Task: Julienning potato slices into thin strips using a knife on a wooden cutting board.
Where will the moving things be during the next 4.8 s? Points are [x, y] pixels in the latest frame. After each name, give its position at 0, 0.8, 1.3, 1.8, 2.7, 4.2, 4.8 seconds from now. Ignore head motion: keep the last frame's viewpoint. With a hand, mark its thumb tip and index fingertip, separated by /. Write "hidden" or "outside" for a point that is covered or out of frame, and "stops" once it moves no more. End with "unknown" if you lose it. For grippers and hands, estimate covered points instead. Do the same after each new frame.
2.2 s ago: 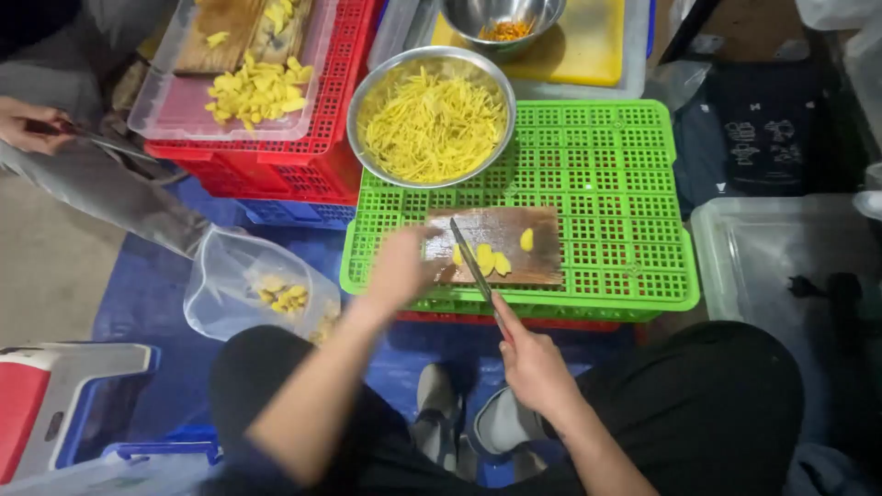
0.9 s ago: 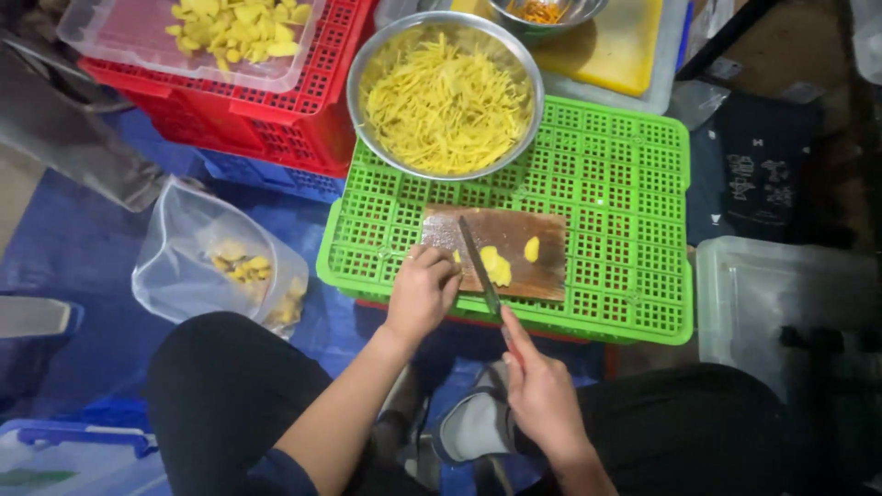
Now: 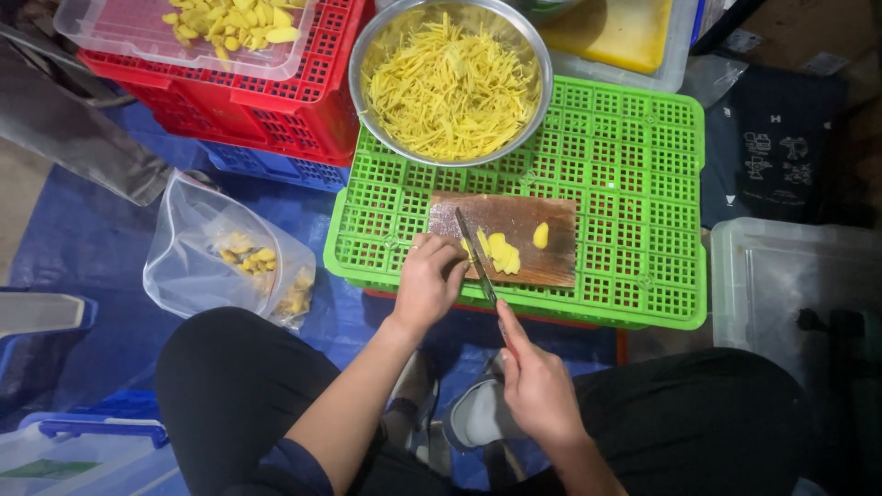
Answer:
red-handled kitchen knife: [484, 278] [482, 279] [487, 270] [479, 271] [474, 262] stops
right hand: [506, 354]/[502, 299] [504, 358]/[498, 302] [505, 346]/[502, 291] [498, 349]/[494, 293] [491, 329]/[486, 271] [498, 341]/[495, 285] [495, 331]/[484, 276]

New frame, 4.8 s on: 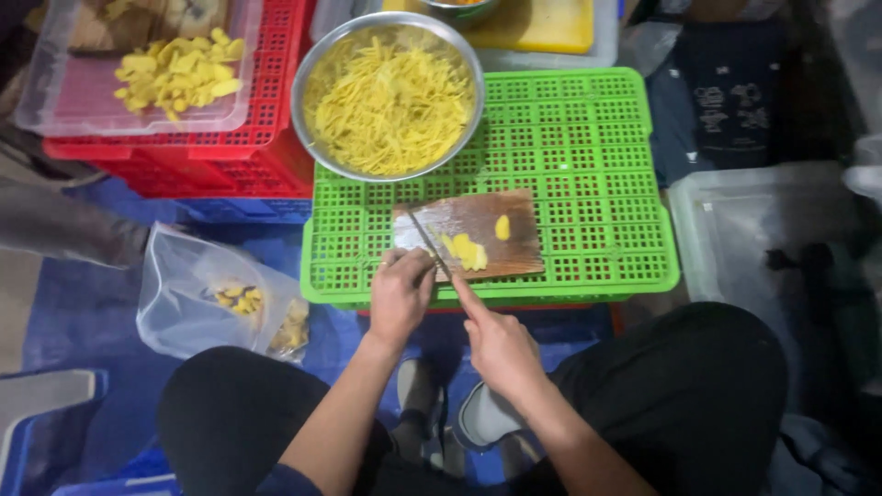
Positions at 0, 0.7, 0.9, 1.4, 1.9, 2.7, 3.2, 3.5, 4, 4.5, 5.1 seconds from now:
red-handled kitchen knife: [442, 266] [449, 275] [448, 272] [451, 271] [450, 274] [428, 251] [464, 260] [476, 259] [461, 286] [457, 277] [446, 273]
right hand: [472, 328]/[453, 277] [483, 341]/[464, 290] [482, 341]/[462, 290] [483, 336]/[464, 285] [484, 340]/[465, 289] [486, 248]/[483, 217] [485, 292]/[482, 269] [503, 312]/[495, 273] [481, 347]/[471, 291] [492, 348]/[476, 294] [491, 342]/[470, 297]

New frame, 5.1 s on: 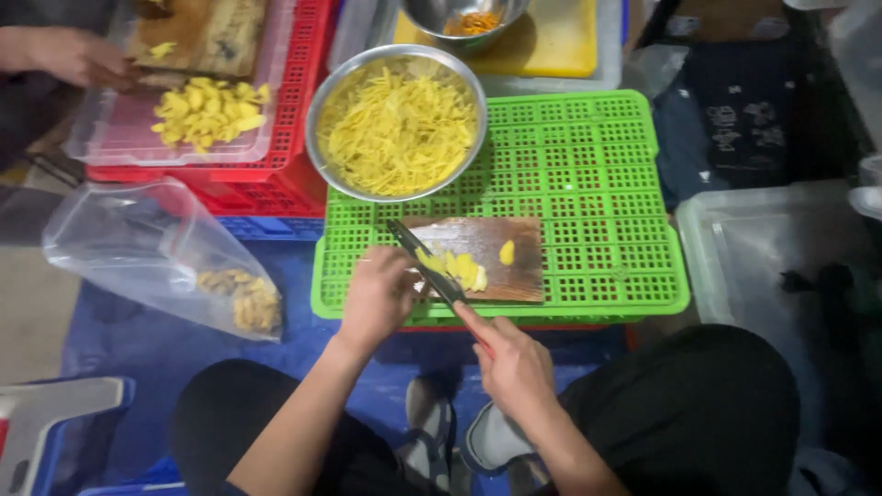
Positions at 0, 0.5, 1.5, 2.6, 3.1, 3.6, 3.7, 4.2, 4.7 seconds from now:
red-handled kitchen knife: [438, 281] [440, 290] [442, 303] [477, 292] [489, 293] [470, 302] stops
bunch of thin yellow potato slices: [464, 271] [464, 271] [473, 280] [423, 234] [443, 267] [441, 267] stops
left hand: [414, 275]/[415, 266] [422, 285]/[431, 268] [468, 274]/[481, 270] [423, 239]/[421, 229] [433, 272]/[437, 264] [440, 284]/[434, 251] [442, 282]/[434, 256] [446, 281]/[435, 269] [437, 269]/[436, 251]
right hand: [481, 349]/[460, 304] [481, 345]/[453, 306] [482, 365]/[455, 322] [495, 358]/[492, 305] [508, 357]/[507, 307] [494, 369]/[492, 317] [495, 372]/[492, 319] [494, 374]/[489, 321] [491, 379]/[488, 328]

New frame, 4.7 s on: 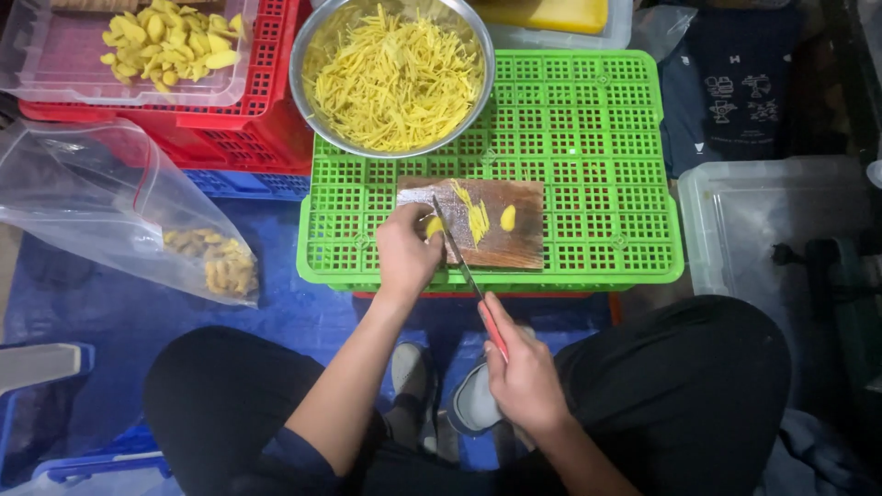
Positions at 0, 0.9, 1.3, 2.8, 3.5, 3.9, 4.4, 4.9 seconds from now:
red-handled kitchen knife: [467, 273] [462, 265] [458, 271] [457, 248] [454, 249] [462, 257] [470, 251] [455, 247]
left hand: [433, 232]/[433, 213] [433, 230]/[433, 217] [428, 226]/[431, 218] [442, 233]/[440, 227] stops
right hand: [490, 345]/[488, 294] [483, 350]/[480, 291] [481, 368]/[475, 297] [481, 325]/[470, 270] [479, 322]/[466, 271] [489, 330]/[475, 276] [495, 323]/[481, 270] [479, 319]/[464, 268]

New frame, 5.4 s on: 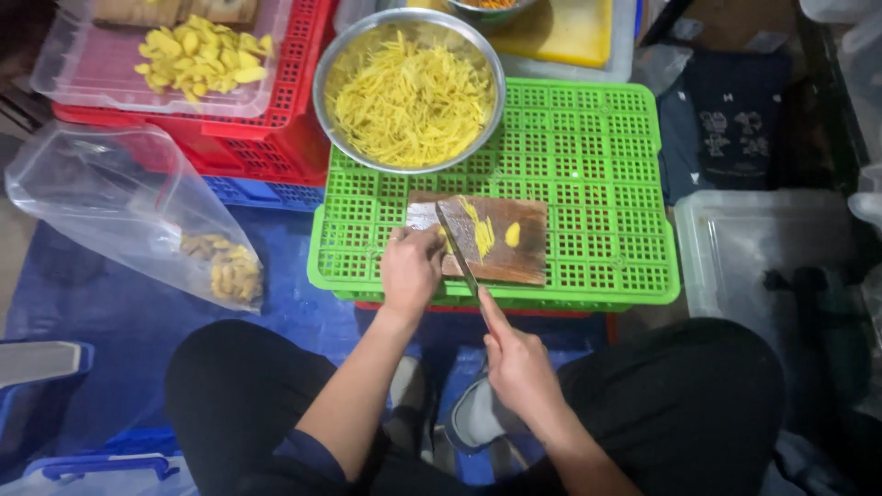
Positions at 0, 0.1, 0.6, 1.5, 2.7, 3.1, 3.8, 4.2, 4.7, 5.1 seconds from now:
red-handled kitchen knife: [466, 270] [462, 264] [468, 260] [459, 255] [460, 256] [464, 262] [462, 262] [459, 254] [465, 265] [461, 261]
right hand: [490, 340]/[482, 287] [484, 333]/[476, 278] [491, 329]/[486, 276] [482, 320]/[477, 267] [479, 321]/[467, 268] [487, 332]/[475, 277] [484, 332]/[474, 277] [483, 321]/[469, 267] [488, 333]/[475, 276] [487, 331]/[471, 276]

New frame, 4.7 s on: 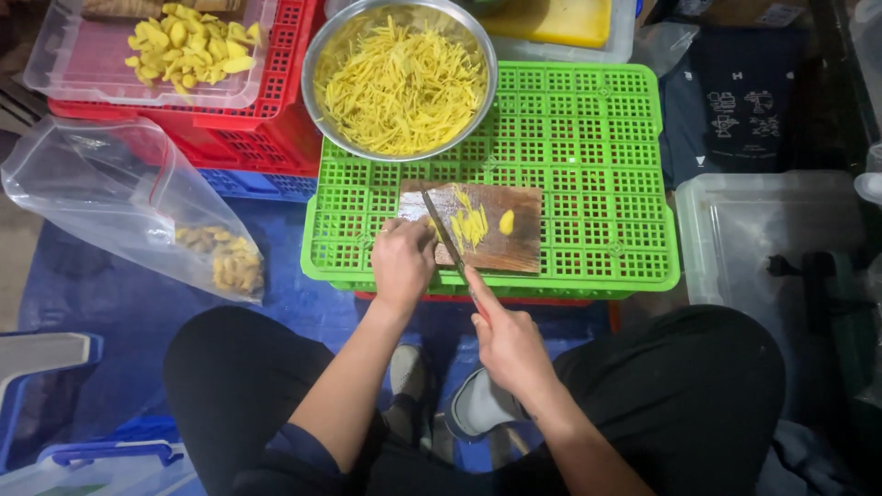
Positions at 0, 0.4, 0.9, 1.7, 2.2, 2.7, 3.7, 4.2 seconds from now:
red-handled kitchen knife: [455, 255] [451, 251] [453, 244] [470, 257] [470, 257] [471, 252] [469, 259] [473, 262]
right hand: [478, 323]/[465, 266] [477, 322]/[460, 266] [473, 313]/[461, 256] [491, 325]/[481, 271] [490, 326]/[481, 273] [490, 325]/[481, 270] [493, 330]/[480, 275] [498, 338]/[487, 281]

